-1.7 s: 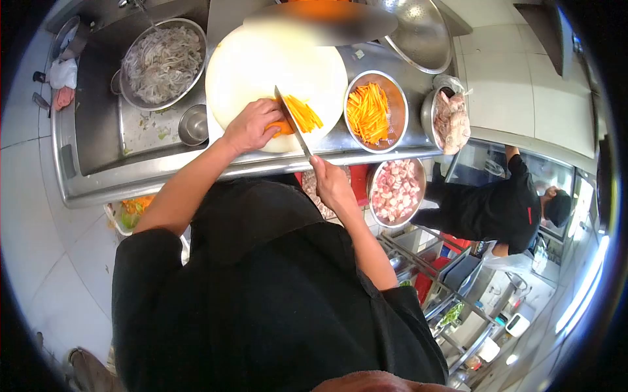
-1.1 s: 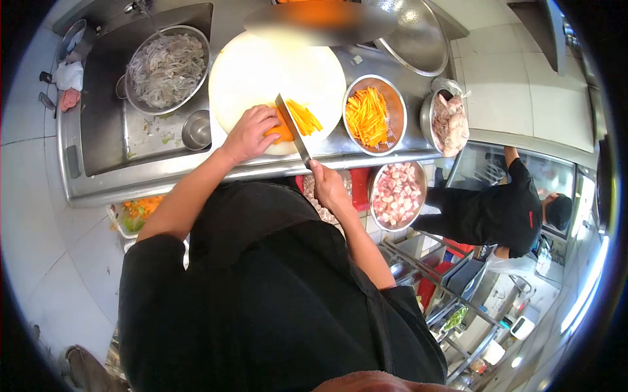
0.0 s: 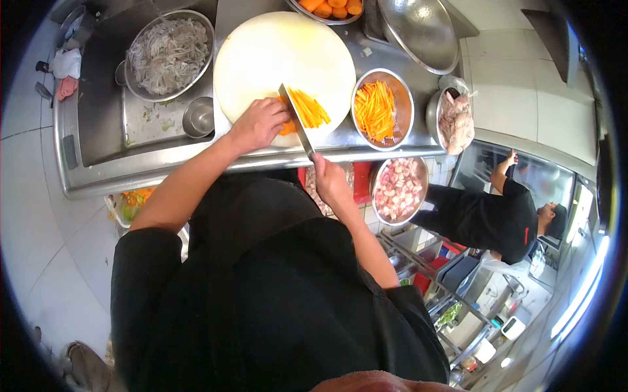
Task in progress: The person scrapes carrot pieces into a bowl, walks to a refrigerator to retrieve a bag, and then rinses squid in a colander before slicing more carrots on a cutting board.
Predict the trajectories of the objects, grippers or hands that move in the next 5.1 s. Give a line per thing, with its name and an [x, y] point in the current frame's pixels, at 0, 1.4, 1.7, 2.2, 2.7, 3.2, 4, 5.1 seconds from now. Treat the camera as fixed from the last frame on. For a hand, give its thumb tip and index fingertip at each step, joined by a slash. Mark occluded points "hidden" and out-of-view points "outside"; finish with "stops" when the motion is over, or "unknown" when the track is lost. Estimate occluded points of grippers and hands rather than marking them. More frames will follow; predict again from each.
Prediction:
steel cleaver: [298, 125] [295, 120] [298, 126] [297, 127] [291, 124] [288, 125] [287, 127] [283, 126]
left hand: [282, 129]/[286, 121] [271, 123]/[273, 117] [277, 125]/[282, 118] [275, 125]/[281, 118] [276, 125]/[280, 120] [270, 123]/[273, 116] [267, 121]/[273, 116] [266, 120]/[268, 114]
right hand: [317, 154]/[314, 166] [313, 149]/[310, 159] [320, 160]/[317, 173] [316, 160]/[314, 171] [309, 155]/[307, 168] [307, 156]/[305, 166] [303, 160]/[304, 166] [303, 160]/[301, 172]

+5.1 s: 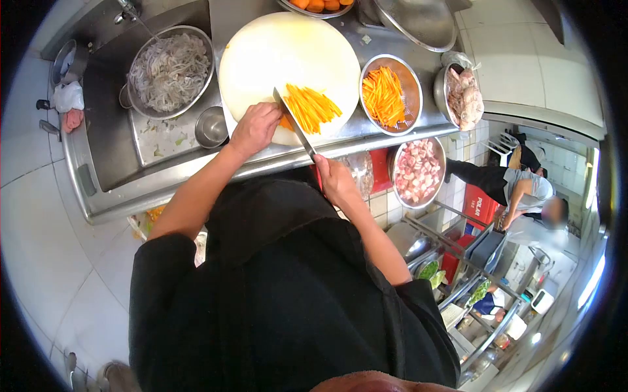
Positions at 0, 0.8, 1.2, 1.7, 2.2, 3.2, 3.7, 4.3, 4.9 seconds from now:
steel cleaver: [296, 125] [294, 131] [292, 128] [292, 132] [291, 132] [295, 131] [354, 134] [402, 142] [359, 109]
pile of carrot strips: [309, 109] [308, 109] [308, 109] [308, 109] [308, 109] [312, 109] [328, 106] [300, 96] [308, 108]
left hand: [279, 121]/[279, 115] [276, 121]/[276, 116] [275, 121]/[277, 117] [273, 120]/[275, 117] [272, 121]/[274, 119] [276, 120]/[278, 118] [335, 142]/[340, 116] [402, 116]/[398, 97] [306, 116]/[268, 107]
right hand: [321, 155]/[320, 168] [314, 161]/[317, 172] [314, 160]/[315, 171] [315, 164]/[316, 178] [315, 164]/[318, 181] [318, 159]/[318, 175] [361, 168]/[378, 152] [410, 172]/[421, 165] [379, 131]/[379, 142]

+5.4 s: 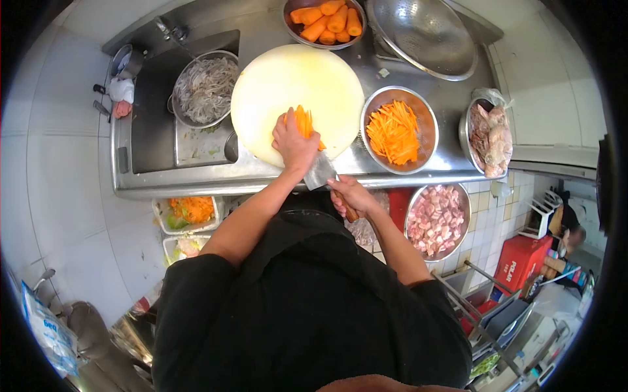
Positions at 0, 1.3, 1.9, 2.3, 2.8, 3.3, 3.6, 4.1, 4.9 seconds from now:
steel cleaver: [316, 169] [399, 157] [414, 170] [422, 175] [340, 159] [382, 148] [342, 122] [319, 119] [320, 117]
pile of carrot strips: [305, 127] [392, 129] stops
left hand: [314, 134]/[290, 110] [331, 124]/[327, 122] [336, 129]/[332, 126] [389, 131]/[382, 129] [250, 147]/[248, 146] [223, 154]/[219, 156] [207, 146]/[201, 143] [194, 55]/[197, 55] [209, 88]/[208, 81]
right hand: [328, 180]/[332, 187] [389, 193]/[389, 194] [401, 202]/[401, 203] [409, 203]/[410, 205] [350, 206]/[352, 203] [371, 190]/[375, 185] [336, 171]/[350, 157] [310, 165]/[323, 151] [309, 158]/[321, 147]

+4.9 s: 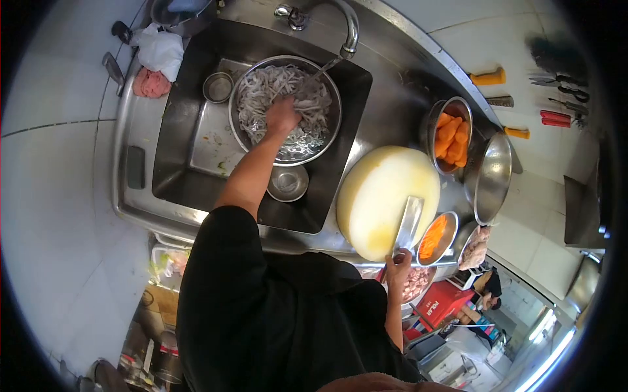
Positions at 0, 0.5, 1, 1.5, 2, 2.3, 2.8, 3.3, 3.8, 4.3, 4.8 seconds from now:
left hand: [296, 116]/[294, 102] [289, 95]/[282, 73] [295, 100]/[295, 85] [322, 83]/[322, 81] [293, 5]/[285, 18] [288, 9]/[287, 5] [267, 75]/[264, 82] [317, 148]/[311, 143] [390, 136]/[400, 111] [287, 261]/[278, 252] [290, 283]/[285, 278]

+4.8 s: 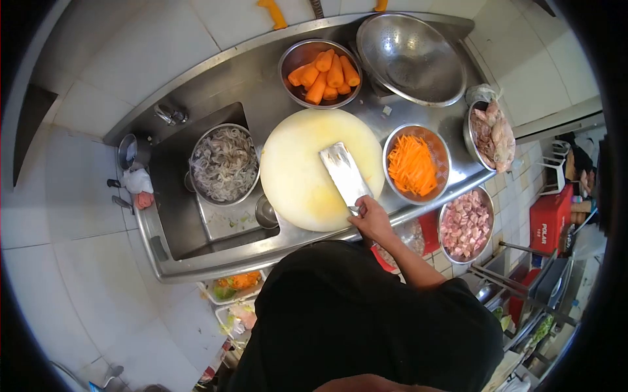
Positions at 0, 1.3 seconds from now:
left hand: [282, 286]/[283, 284] [345, 84]/[334, 72]

